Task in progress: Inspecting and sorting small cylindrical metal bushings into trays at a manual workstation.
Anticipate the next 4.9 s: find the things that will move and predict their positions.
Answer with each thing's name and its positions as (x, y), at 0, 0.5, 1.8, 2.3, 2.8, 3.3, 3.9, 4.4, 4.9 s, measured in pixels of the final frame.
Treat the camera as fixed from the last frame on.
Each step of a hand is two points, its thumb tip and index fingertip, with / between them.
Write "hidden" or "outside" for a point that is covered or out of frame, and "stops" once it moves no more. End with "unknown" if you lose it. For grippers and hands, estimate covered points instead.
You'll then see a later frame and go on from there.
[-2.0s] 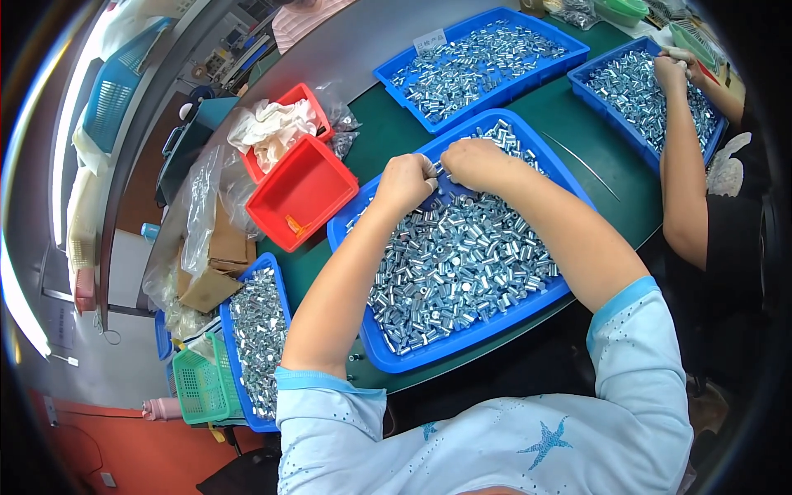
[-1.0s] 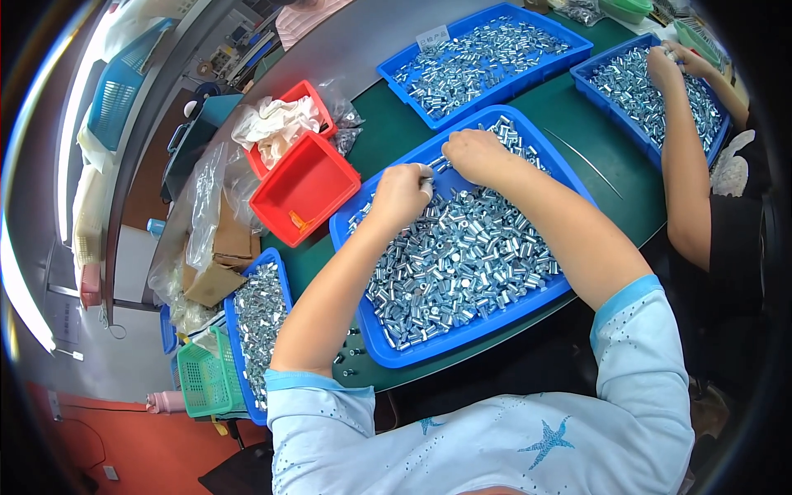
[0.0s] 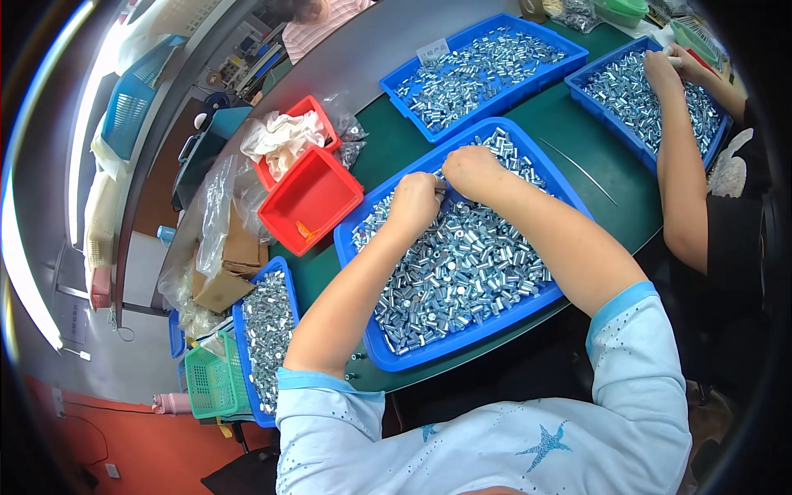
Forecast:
bunch of silver metal bushings: hidden (437, 183) (480, 373) (479, 383) (492, 396) (503, 402) (510, 408) stops
left hand: (438, 196)/(442, 186) (436, 196)/(440, 185) (472, 374)/(467, 361) (472, 385)/(468, 372) (487, 402)/(484, 386) (502, 411)/(499, 395) (506, 416)/(501, 400) stops
right hand: (455, 177)/(456, 177) (454, 174)/(454, 173) (487, 376)/(477, 361) (483, 387)/(473, 370) (498, 401)/(489, 387) (507, 407)/(503, 393) (512, 413)/(508, 400) stops

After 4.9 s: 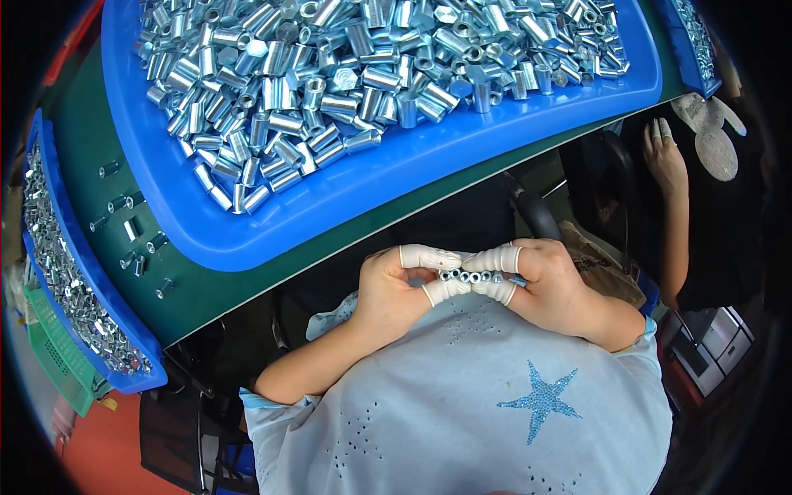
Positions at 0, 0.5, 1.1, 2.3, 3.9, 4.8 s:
bunch of silver metal bushings: (470, 276) (468, 279) (466, 274) (482, 279) (563, 107) hidden
right hand: (482, 287)/(472, 266) (479, 293)/(473, 270) (475, 288)/(466, 267) (492, 294)/(488, 270) (565, 128)/(579, 70) unknown

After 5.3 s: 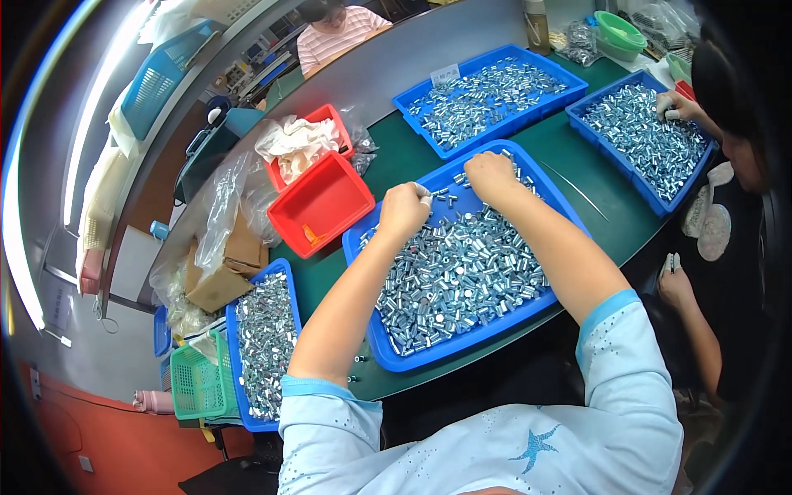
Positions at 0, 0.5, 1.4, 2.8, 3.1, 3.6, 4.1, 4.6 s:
bunch of silver metal bushings: hidden hidden hidden (371, 339) (422, 362) (489, 376) (496, 396) (495, 405)
left hand: (430, 195)/(425, 191) (439, 199)/(429, 199) (446, 192)/(439, 194) (376, 344)/(379, 336) (420, 365)/(424, 355) (480, 387)/(484, 373) (489, 404)/(489, 389) (491, 412)/(487, 397)
right hand: (478, 180)/(475, 176) (480, 173)/(476, 171) (467, 181)/(465, 179) (481, 181)/(481, 179) (481, 183)/(481, 178) (494, 384)/(488, 374) (498, 401)/(496, 386) (498, 410)/(496, 393)

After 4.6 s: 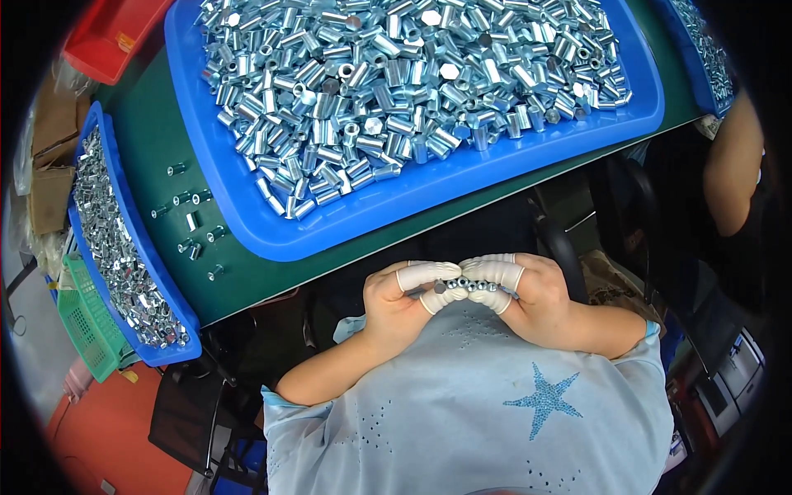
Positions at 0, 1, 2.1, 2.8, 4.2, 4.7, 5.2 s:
bunch of silver metal bushings: (467, 285) (474, 300) (470, 298) (469, 275) (478, 284) stops
left hand: (457, 292)/(451, 269) (463, 312)/(457, 287) (461, 314)/(453, 288) (458, 289)/(456, 267) (460, 304)/(464, 280) (456, 311)/(460, 289) (458, 310)/(465, 282)
right hand: (473, 295)/(472, 270) (478, 309)/(479, 286) (479, 308)/(475, 287) (484, 279)/(464, 266) (468, 292)/(459, 291) (463, 301)/(457, 299) (471, 300)/(462, 300)

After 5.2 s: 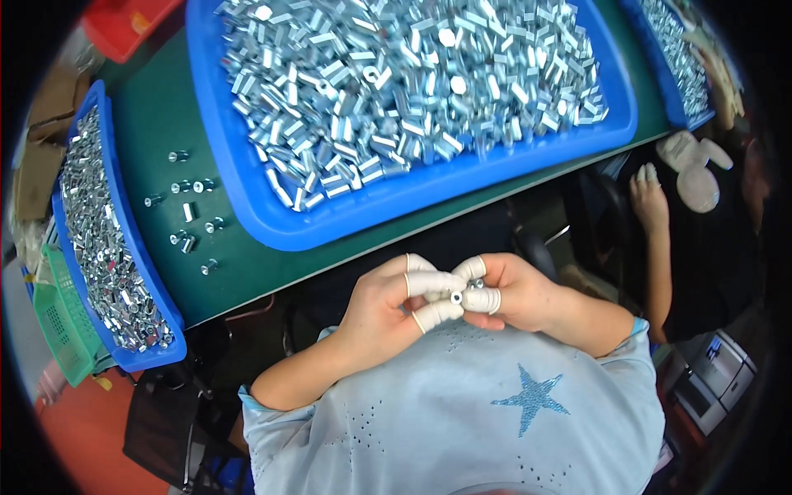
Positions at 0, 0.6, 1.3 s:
left hand: (450, 310)/(458, 281) (336, 319)/(318, 279) outside

